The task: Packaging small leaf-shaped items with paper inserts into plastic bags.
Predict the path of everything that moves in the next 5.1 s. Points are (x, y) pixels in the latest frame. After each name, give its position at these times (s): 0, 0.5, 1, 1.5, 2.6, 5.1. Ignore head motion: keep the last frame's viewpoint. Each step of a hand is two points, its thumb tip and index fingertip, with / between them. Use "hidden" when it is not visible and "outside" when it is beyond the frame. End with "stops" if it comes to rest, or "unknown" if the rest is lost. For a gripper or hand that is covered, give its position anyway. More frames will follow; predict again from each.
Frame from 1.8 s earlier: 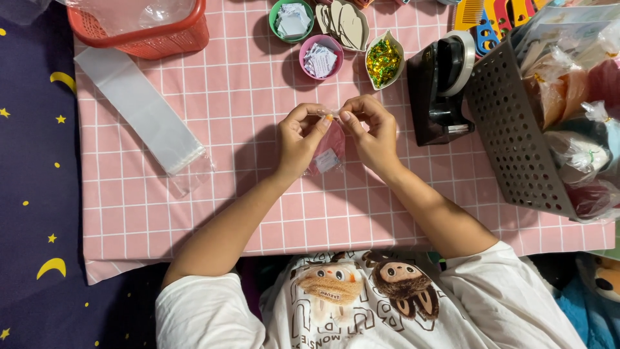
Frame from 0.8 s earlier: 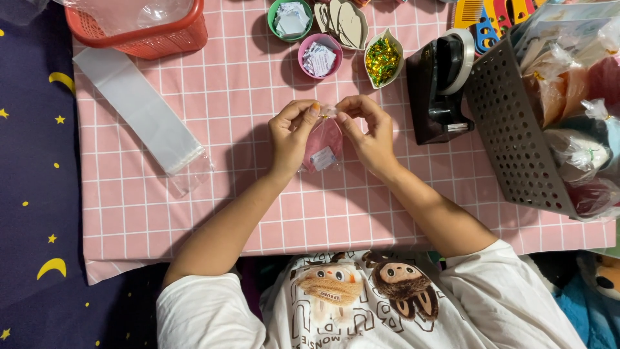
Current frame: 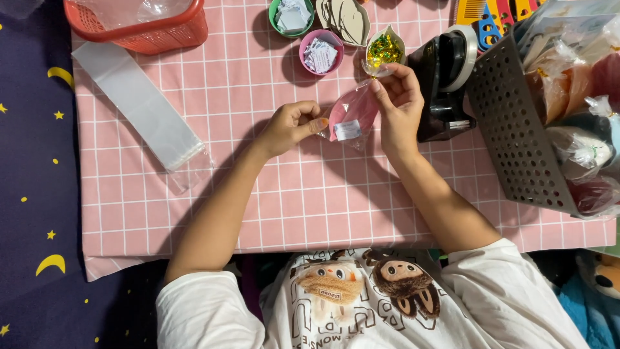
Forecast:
pink leaf-shaped dish in tied clear bag: (353, 113) (356, 117) (351, 127) (319, 84) (345, 71) outside
left hand: (328, 123)/(319, 128) (313, 101)/(333, 105) (327, 118)/(344, 104) (301, 90)/(307, 74) (305, 105)/(304, 79) (357, 156)/(354, 107)
right hand: (374, 83)/(386, 70) (363, 90)/(371, 77) (355, 93)/(361, 71) (359, 87)/(355, 75) (348, 100)/(346, 80) outside

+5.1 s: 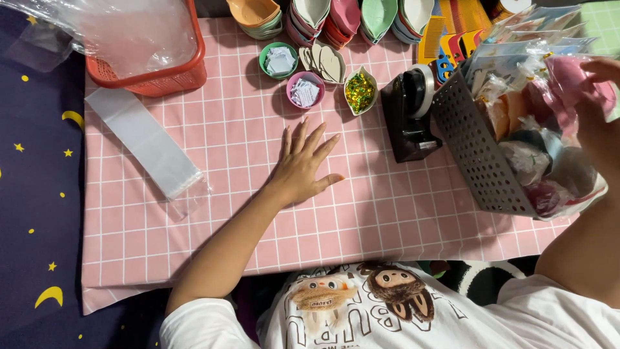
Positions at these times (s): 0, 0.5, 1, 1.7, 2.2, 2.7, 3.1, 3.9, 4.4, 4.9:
small clear plastic bag: hidden hidden hidden hidden hidden hidden (314, 190) (329, 178) (333, 184) (336, 186)
left hand: (343, 176)/(337, 134) (343, 176)/(337, 135) (313, 138)/(306, 117) (154, 33)/(126, 20) unknown

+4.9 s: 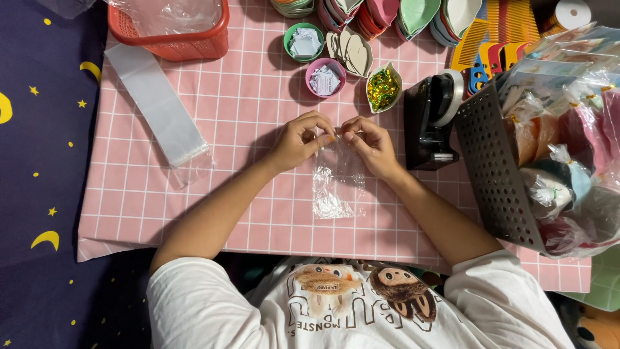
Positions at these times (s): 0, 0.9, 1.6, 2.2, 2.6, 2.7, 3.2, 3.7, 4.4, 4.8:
stack of orange and green leaf-shaped dishes: (294, 6) (294, 6) (294, 6) (294, 6) (294, 6) (294, 6) (301, 3) (297, 5) (294, 0) (278, 9)
orange leaf-shaped dish: outside outside outside outside outside outside outside outside outside (274, 5)
left hand: (334, 134)/(332, 135) (331, 135)/(327, 141) (267, 26)/(273, 18) (276, 8)/outside (279, 9)/outside (278, 14)/outside (291, 13)/(283, 2) (300, 14)/outside (293, 23)/outside (282, 32)/outside
right hand: (343, 134)/(347, 142) (353, 129)/(355, 140) (349, 133)/(358, 147) stops

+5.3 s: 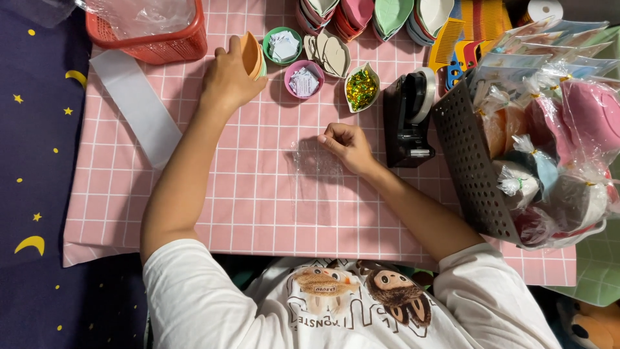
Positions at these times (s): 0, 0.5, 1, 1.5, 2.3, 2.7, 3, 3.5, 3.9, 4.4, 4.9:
small clear plastic bag: (316, 179) (316, 180) (316, 180) (319, 183) (323, 185) (318, 183) (317, 179) (302, 183) (303, 183) (289, 184) (289, 185)
stack of orange and green leaf-shaped dishes: (251, 56) (255, 62) (253, 70) stops
orange leaf-shaped dish: (248, 53) (253, 60) (250, 55) (326, 118) (357, 127) (359, 125) (364, 120) (349, 124) (348, 130) (343, 132) (340, 134)
left hand: (267, 79)/(238, 44) (270, 77)/(242, 48) (263, 78)/(250, 76) (324, 134)/(313, 138) (328, 145)/(331, 122) (334, 160)/(332, 134) (317, 147)/(317, 145) (315, 150)/(316, 151) (315, 152)/(312, 134) (313, 159)/(312, 138) (313, 160)/(311, 137)
right hand: (318, 137)/(329, 147) (318, 138)/(329, 148) (318, 137)/(330, 147) (337, 133)/(326, 137) (366, 118)/(358, 115) (369, 115)/(362, 113) (374, 112)/(365, 109) (351, 114)/(352, 115) (346, 119)/(350, 121) (338, 123)/(341, 126) (335, 125)/(338, 130)

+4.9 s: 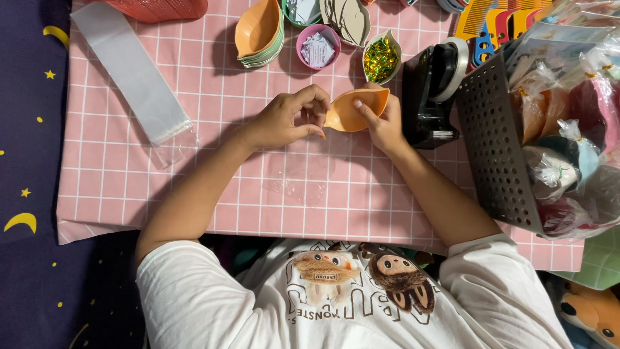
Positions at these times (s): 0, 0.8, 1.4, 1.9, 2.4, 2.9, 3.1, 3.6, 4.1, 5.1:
small clear plastic bag: (301, 165) (317, 165) (317, 147) (320, 144) (316, 140) (306, 115) (290, 101) (290, 100) (292, 103) (293, 104)
orange leaf-shaped dish: (356, 110) (347, 114) (328, 111) (333, 106) (326, 116) (310, 92) (289, 73) (289, 73) (295, 79) (297, 83)
small white paper insert: hidden hidden hidden hidden hidden hidden hidden (320, 29) (332, 24) (304, 44)
left hand: (328, 138)/(328, 113) (333, 125)/(334, 89) (321, 105)/(319, 75) (320, 118)/(326, 93) (315, 117)/(321, 93) (297, 92)/(298, 72) (276, 74)/(277, 61) (277, 76)/(278, 63) (283, 81)/(281, 68) (287, 84)/(282, 71)
right hand: (351, 100)/(353, 105) (344, 99)/(343, 84) (337, 116)/(339, 78) (347, 100)/(349, 75) (352, 92)/(342, 89) (351, 80)/(345, 71) (336, 45)/(329, 38) (330, 29)/(332, 28) (339, 32)/(339, 17) (310, 46)/(311, 41)

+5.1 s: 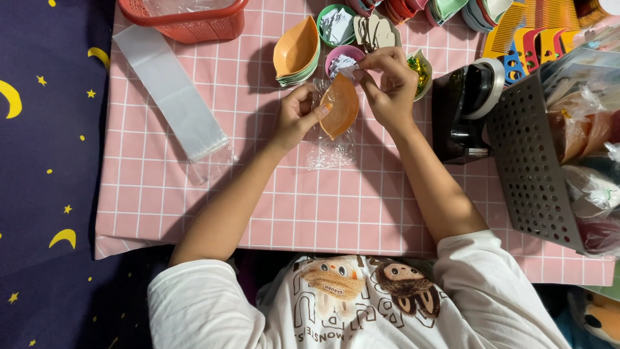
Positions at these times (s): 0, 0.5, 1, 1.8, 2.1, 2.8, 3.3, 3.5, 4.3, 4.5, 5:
small clear plastic bag: (333, 126) (334, 126) (334, 127) (334, 122) (330, 121) (323, 123) (326, 118) (325, 114) (328, 129) stops
orange leaf-shaped dish: (338, 106) (338, 106) (337, 106) (335, 101) (333, 114) (322, 130) (325, 126) (324, 122) (328, 134) stops
small white paper insert: (351, 71) (342, 80) (337, 94) (334, 106) (332, 117) (322, 132) (326, 129) (324, 124) (330, 135) stops
left hand: (328, 107)/(323, 94) (329, 107)/(324, 90) (330, 108)/(327, 87) (324, 102)/(325, 87) (325, 101)/(327, 87) (321, 96)/(326, 81) (315, 93)/(316, 84) (310, 92)/(310, 84) (323, 97)/(320, 96) (324, 100)/(321, 98) (319, 105)/(322, 100)
right hand: (355, 72)/(359, 68) (356, 80)/(349, 75) (346, 88)/(341, 87) (347, 78)/(343, 60) (339, 92)/(335, 75) (330, 94)/(332, 93) (352, 71)/(360, 53) (351, 72)/(344, 62) (336, 86)/(330, 100) (336, 92)/(331, 106) (329, 102)/(327, 108)

